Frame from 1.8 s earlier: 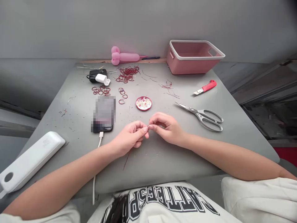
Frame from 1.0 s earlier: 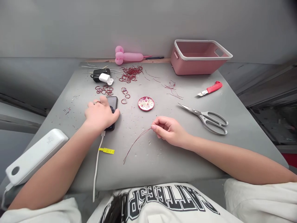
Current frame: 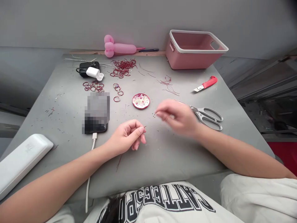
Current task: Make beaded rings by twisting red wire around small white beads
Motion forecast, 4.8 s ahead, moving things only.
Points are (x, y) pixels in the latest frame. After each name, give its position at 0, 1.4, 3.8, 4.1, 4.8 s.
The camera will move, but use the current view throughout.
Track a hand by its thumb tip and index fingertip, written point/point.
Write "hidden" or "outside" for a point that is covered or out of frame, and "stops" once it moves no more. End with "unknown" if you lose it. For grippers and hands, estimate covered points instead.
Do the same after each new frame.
thin red wire strand: (144, 128) (141, 124) (133, 141) (133, 142) (144, 126)
right hand: (158, 114)/(157, 118) (154, 114)/(153, 115) (148, 121)/(148, 122) (147, 123)/(148, 125) (149, 124)/(148, 126)

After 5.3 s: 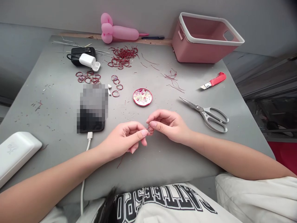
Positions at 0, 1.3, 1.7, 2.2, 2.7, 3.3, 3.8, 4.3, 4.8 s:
thin red wire strand: (147, 130) (144, 129) (145, 130) (145, 130) (145, 131) (150, 137) (155, 142) stops
left hand: (149, 131)/(147, 137) (145, 130)/(144, 133) (146, 131)/(144, 135) (145, 131)/(141, 134) (145, 132)/(141, 135) (150, 141)/(146, 144) (154, 146)/(153, 148) (154, 146)/(153, 149) (154, 145)/(151, 152)
right hand: (150, 124)/(148, 124) (152, 129)/(149, 124) (151, 132)/(150, 118) (161, 135)/(166, 130) (172, 127)/(171, 127) (161, 135)/(163, 130) (158, 146)/(163, 139) (158, 147)/(162, 141) (156, 144)/(156, 147)

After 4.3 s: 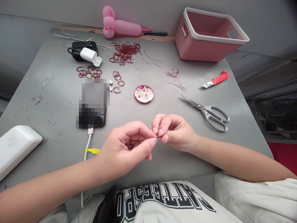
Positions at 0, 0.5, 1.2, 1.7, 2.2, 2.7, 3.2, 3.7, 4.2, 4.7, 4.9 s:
thin red wire strand: (157, 138) (156, 139) (156, 143) (156, 139) (157, 142) (149, 130) (144, 126) stops
left hand: (156, 142)/(155, 145) (156, 140)/(153, 147) (156, 144)/(153, 151) (154, 141)/(151, 150) (158, 141)/(151, 147) (149, 130)/(150, 132) (143, 127)/(142, 131) (144, 127)/(143, 131) (142, 130)/(143, 131) (141, 124)/(143, 132) (144, 125)/(144, 132)
right hand: (160, 143)/(164, 136) (158, 140)/(158, 142) (162, 140)/(159, 146) (160, 142)/(160, 141) (159, 144)/(164, 145) (168, 117)/(166, 121) (164, 114)/(160, 114) (164, 111)/(162, 114) (164, 113)/(161, 115) (167, 111)/(169, 118) (159, 123)/(164, 126)

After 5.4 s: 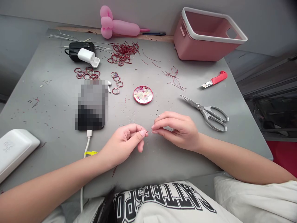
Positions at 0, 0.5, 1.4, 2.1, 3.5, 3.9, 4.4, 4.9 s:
thin red wire strand: (147, 131) (148, 134) (149, 137) (149, 137) (152, 140) (151, 140) (147, 137) (144, 130)
left hand: (146, 131)/(147, 139) (147, 133)/(147, 143) (148, 135)/(147, 143) (148, 136)/(147, 143) (149, 139)/(148, 145) (148, 140)/(148, 146) (145, 133)/(145, 139) (140, 130)/(144, 134)
right hand: (154, 130)/(154, 133) (153, 133)/(151, 135) (153, 137)/(153, 138) (153, 137)/(152, 138) (154, 140)/(155, 141) (154, 141)/(154, 143) (153, 143)/(151, 138) (160, 116)/(159, 117)

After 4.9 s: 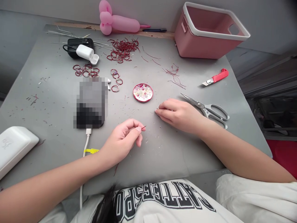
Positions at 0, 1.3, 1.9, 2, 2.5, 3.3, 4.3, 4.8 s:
thin red wire strand: (143, 128) (146, 130) stops
left hand: (140, 128)/(143, 132) (144, 130)/(145, 137) (146, 132)/(146, 138) (146, 132)/(146, 138) (144, 133)/(144, 139) (144, 135)/(148, 136) (146, 132)/(146, 135) (146, 132)/(145, 135)
right hand: (160, 114)/(158, 115) (151, 130)/(149, 131) (151, 130)/(149, 133) (151, 130)/(149, 133) (150, 132)/(149, 135) (160, 110)/(158, 111) (151, 129)/(149, 131) (151, 129)/(148, 131)

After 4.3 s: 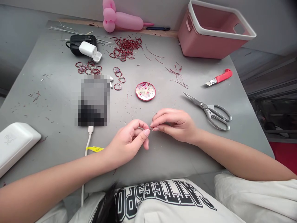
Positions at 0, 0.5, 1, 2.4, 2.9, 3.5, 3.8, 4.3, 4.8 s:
thin red wire strand: (150, 129) (150, 130) (150, 130) (147, 134) (148, 130) (147, 127) (144, 125) (144, 129) (142, 121)
left hand: (149, 130)/(148, 134) (148, 131)/(148, 134) (149, 131)/(147, 134) (143, 133)/(148, 133) (143, 130)/(149, 121) (149, 129)/(144, 130) (144, 130)/(140, 131) (145, 132)/(142, 134) (139, 123)/(136, 128)
right hand: (154, 128)/(152, 130) (154, 128)/(151, 130) (153, 130)/(151, 131) (151, 135)/(152, 137) (154, 130)/(153, 134) (151, 125)/(150, 126) (148, 125)/(148, 126) (150, 126)/(150, 127) (159, 116)/(157, 117)

